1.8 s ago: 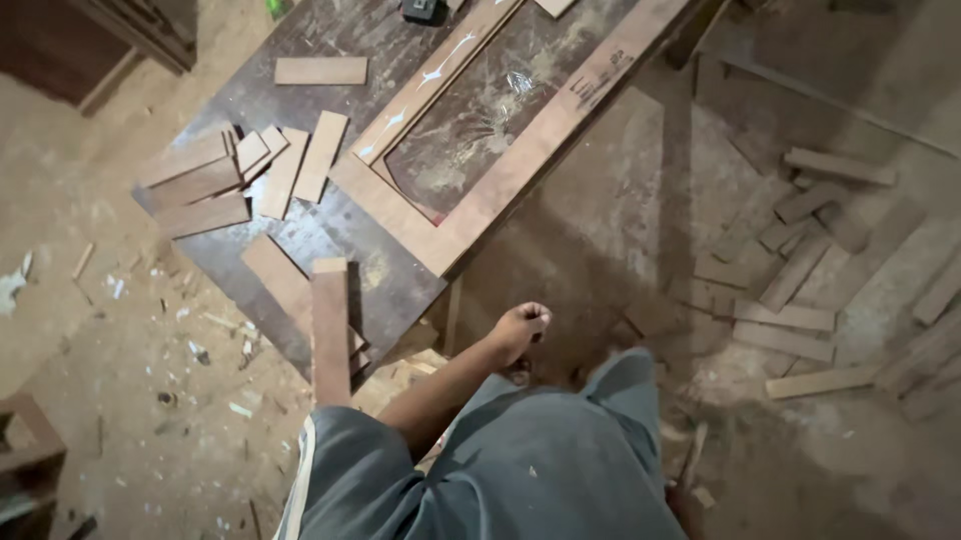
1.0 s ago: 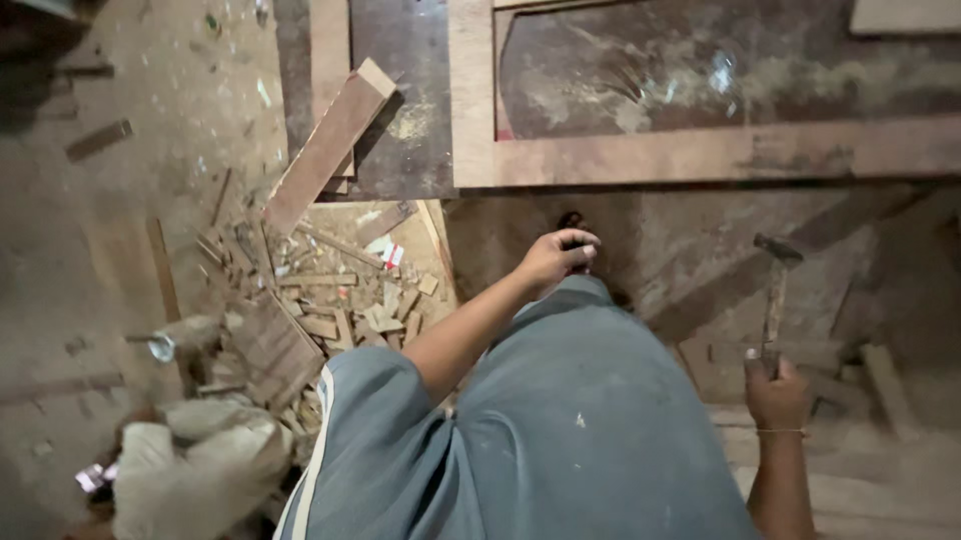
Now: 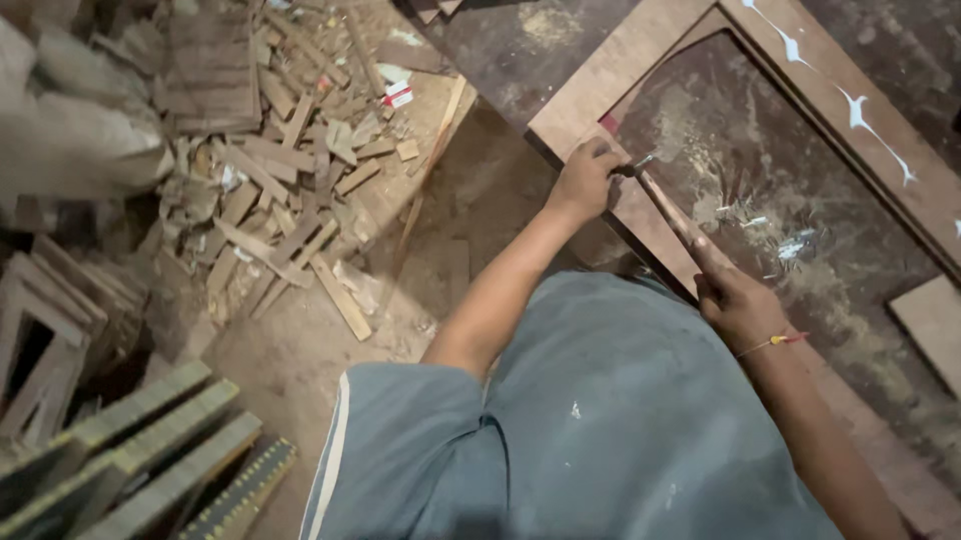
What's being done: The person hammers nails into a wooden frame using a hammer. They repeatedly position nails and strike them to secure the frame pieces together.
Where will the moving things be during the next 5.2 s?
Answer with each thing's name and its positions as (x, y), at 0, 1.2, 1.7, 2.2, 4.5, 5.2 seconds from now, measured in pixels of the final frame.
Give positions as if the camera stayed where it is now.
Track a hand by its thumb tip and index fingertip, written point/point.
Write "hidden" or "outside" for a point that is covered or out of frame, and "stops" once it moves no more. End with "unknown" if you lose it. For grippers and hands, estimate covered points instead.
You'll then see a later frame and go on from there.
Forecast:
hammer with wooden handle: (671, 218) (700, 204) (689, 213) (660, 213) (700, 224) (713, 234)
left hand: (614, 176)/(623, 162) (590, 168)/(549, 172) (591, 168)/(550, 173) (590, 169)/(555, 175) (499, 257)/(502, 256) (554, 327)/(558, 328)
right hand: (697, 284)/(696, 242) (715, 275)/(713, 233) (710, 270)/(706, 233) (703, 273)/(695, 237) (676, 277)/(700, 246) (695, 298)/(710, 282)

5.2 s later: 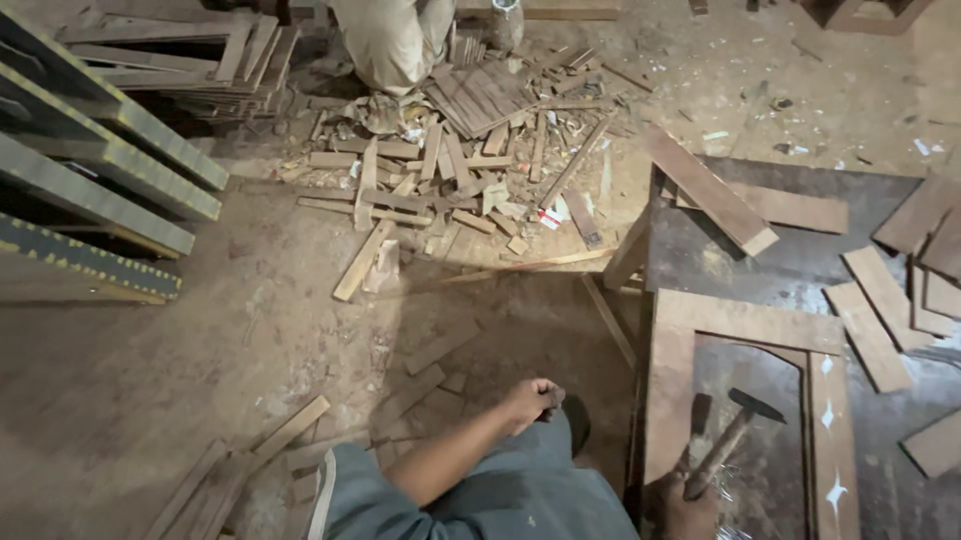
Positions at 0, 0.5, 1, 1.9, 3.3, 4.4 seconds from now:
hammer with wooden handle: (724, 442) (729, 452) (744, 461) (702, 510) (740, 500) (708, 508)
left hand: (567, 390)/(566, 396) (612, 429)/(614, 424) (616, 418)/(620, 408) (679, 424)/(681, 416) (621, 400)/(625, 396) (652, 417)/(658, 413)
right hand: (674, 470)/(687, 476) (681, 473)/(699, 486) (697, 504)/(713, 510) outside outside/(735, 539) outside

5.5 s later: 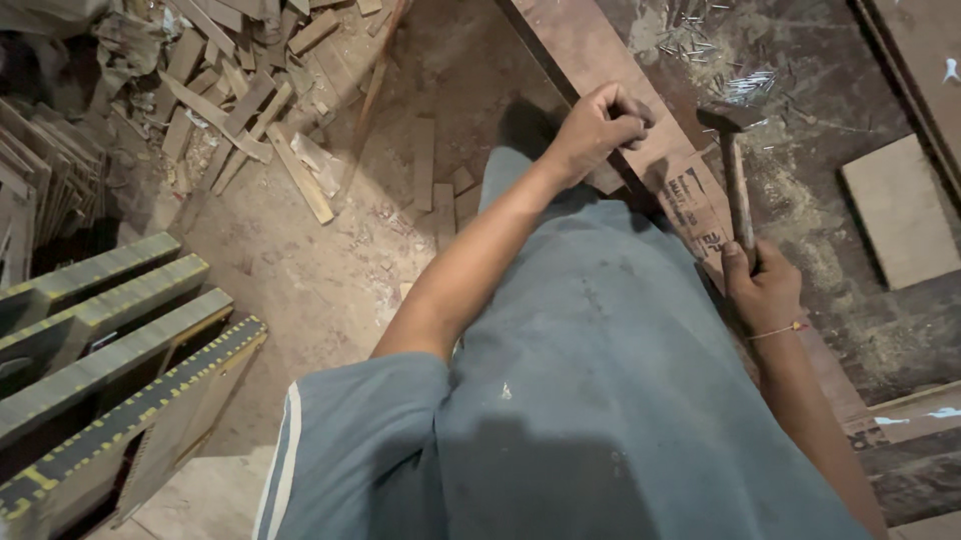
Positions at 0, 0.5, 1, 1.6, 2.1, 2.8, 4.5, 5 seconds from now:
hammer with wooden handle: (736, 183) (699, 176) (687, 174) (743, 197) (698, 165) (725, 244) hidden (712, 222)
left hand: (645, 122)/(639, 116) (642, 123)/(649, 109) (625, 120)/(644, 86) (615, 121)/(637, 85) (616, 117)/(636, 82) (685, 98)/(699, 79) (569, 181)/(576, 167) (590, 151)/(592, 134)
right hand: (729, 244)/(737, 249) (710, 239)/(730, 253) (709, 233)/(731, 242) (715, 244)/(713, 241) (708, 240)/(717, 244) (716, 290)/(721, 271) unknown

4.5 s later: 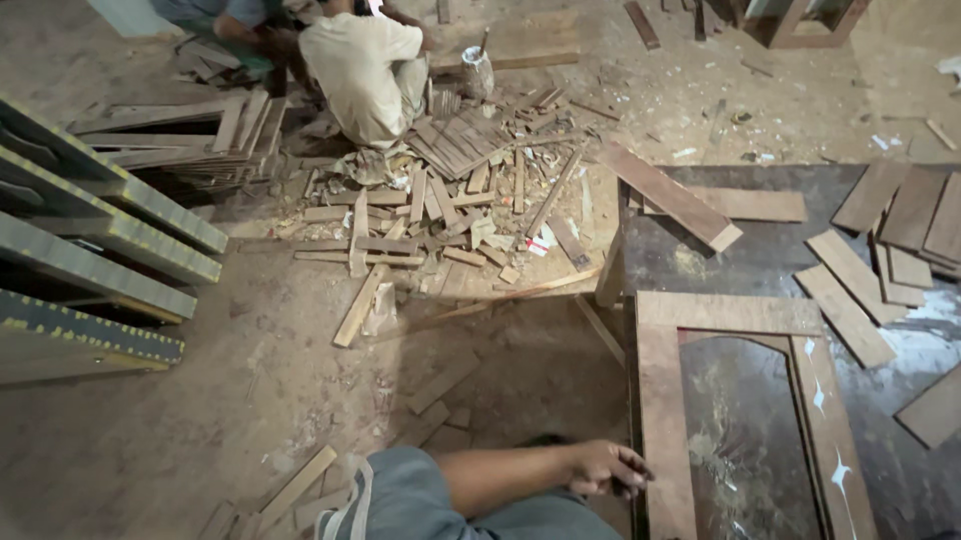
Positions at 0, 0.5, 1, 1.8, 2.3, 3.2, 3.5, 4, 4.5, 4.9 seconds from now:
left hand: (644, 477)/(653, 474) (660, 473)/(666, 464) (642, 458)/(649, 461) outside outside outside outside (644, 515)/(654, 513) (630, 534)/(632, 532) (637, 538)/(640, 538)

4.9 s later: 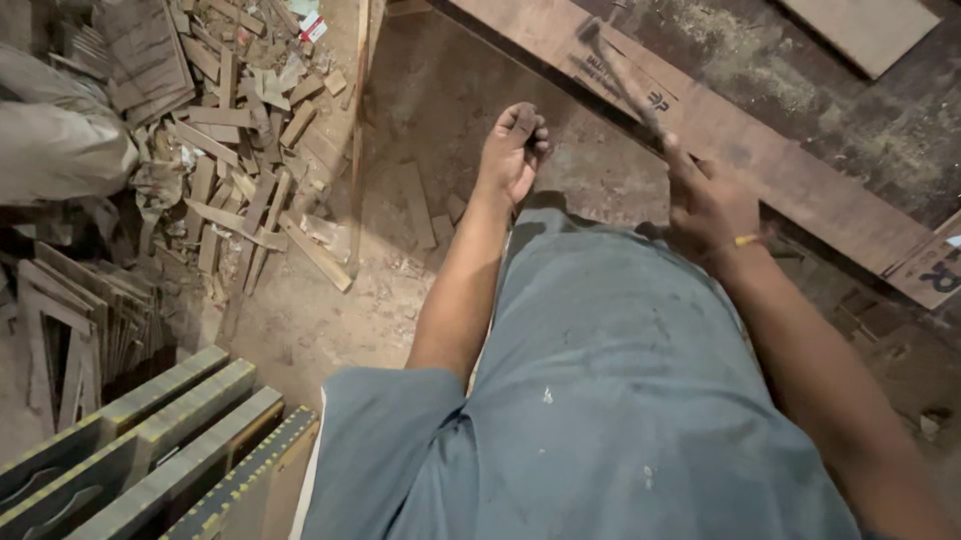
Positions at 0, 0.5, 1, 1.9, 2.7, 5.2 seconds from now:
hammer with wooden handle: (626, 84) (714, 162) (777, 203) (721, 143) (749, 132) (741, 135)
left hand: (526, 112)/(531, 109) (562, 107)/(562, 99) (678, 98)/(677, 88) (645, 81)/(653, 59) (584, 121)/(586, 117) unknown
right hand: (677, 180)/(671, 138) (725, 237)/(746, 210) (761, 270)/(775, 275) (732, 218)/(752, 227) (751, 204)/(733, 234) (755, 205)/(759, 171)

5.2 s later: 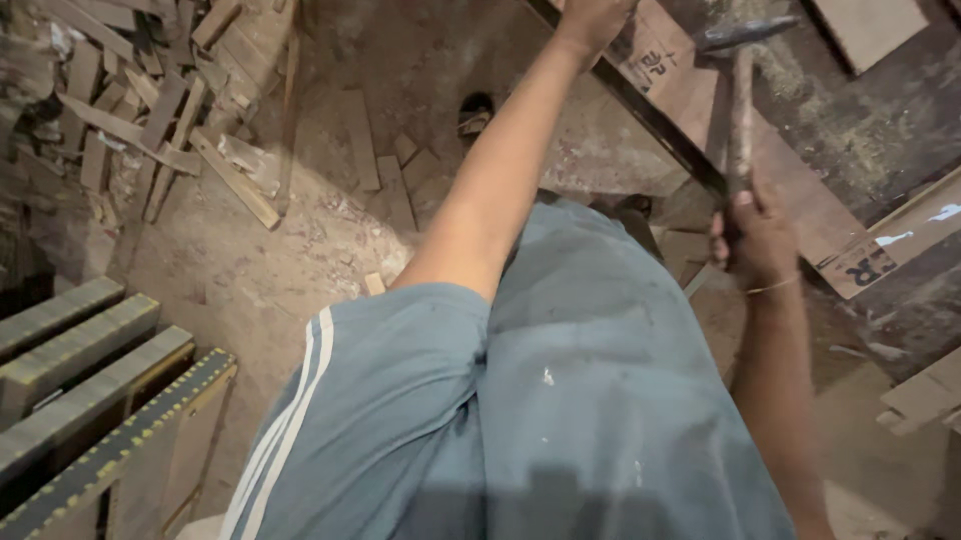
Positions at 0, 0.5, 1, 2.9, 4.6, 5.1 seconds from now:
hammer with wooden handle: (740, 117) (740, 106) (680, 114) (626, 158) (688, 127) (762, 145)
right hand: (741, 193)/(748, 157) (746, 185)/(748, 152) (673, 195)/(694, 153) (679, 233)/(681, 197) (678, 202)/(693, 214) (703, 199)/(711, 195)

